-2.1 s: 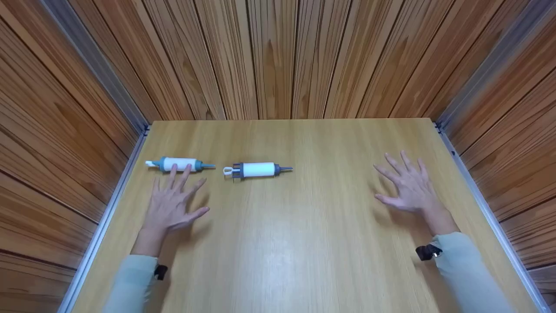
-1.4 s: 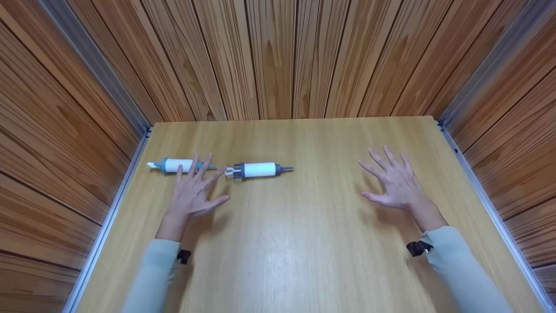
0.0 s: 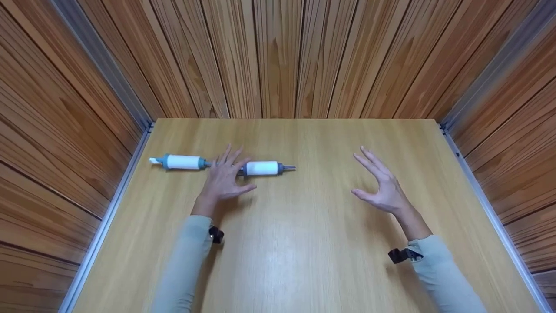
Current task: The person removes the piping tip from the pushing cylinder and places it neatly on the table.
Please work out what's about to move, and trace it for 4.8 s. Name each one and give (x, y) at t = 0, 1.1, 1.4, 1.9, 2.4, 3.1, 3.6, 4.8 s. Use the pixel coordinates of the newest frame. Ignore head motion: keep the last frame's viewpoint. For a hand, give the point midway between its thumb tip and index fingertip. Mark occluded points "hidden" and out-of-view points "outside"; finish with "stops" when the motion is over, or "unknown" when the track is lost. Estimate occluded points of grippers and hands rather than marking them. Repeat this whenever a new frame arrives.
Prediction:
white pushing cylinder with gray plunger end: (258, 169) (262, 170) (259, 172) (260, 173) (261, 174) (261, 172) (263, 173) (283, 168)
gray piping tip: (285, 168) (285, 169) (284, 167) (284, 170) (286, 170) (286, 170) (290, 171) (313, 168)
left hand: (258, 172) (266, 176) (264, 176) (260, 176) (261, 176) (259, 175) (261, 175) (279, 172)
right hand: (358, 174) (363, 172) (362, 172) (363, 171) (362, 169) (354, 168) (347, 169) (332, 171)

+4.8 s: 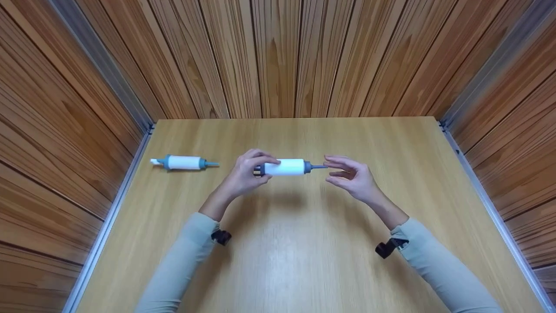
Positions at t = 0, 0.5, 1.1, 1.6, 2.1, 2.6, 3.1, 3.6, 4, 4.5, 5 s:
white pushing cylinder with gray plunger end: (283, 167) (292, 170) (292, 172) (292, 170) (296, 173) stops
gray piping tip: (313, 167) (322, 170) (321, 171) (324, 170) (328, 172) stops
left hand: (279, 170) (289, 173) (288, 174) (286, 174) (291, 177) (293, 181) stops

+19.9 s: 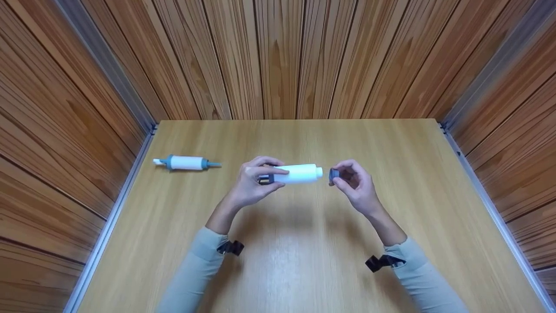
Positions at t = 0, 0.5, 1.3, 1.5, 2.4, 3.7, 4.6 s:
white pushing cylinder with gray plunger end: (293, 174) (290, 163) (282, 160) (280, 161) (276, 172) (269, 172) (269, 173)
left hand: (290, 180) (288, 168) (280, 163) (278, 164) (276, 175) (267, 174) (269, 173)

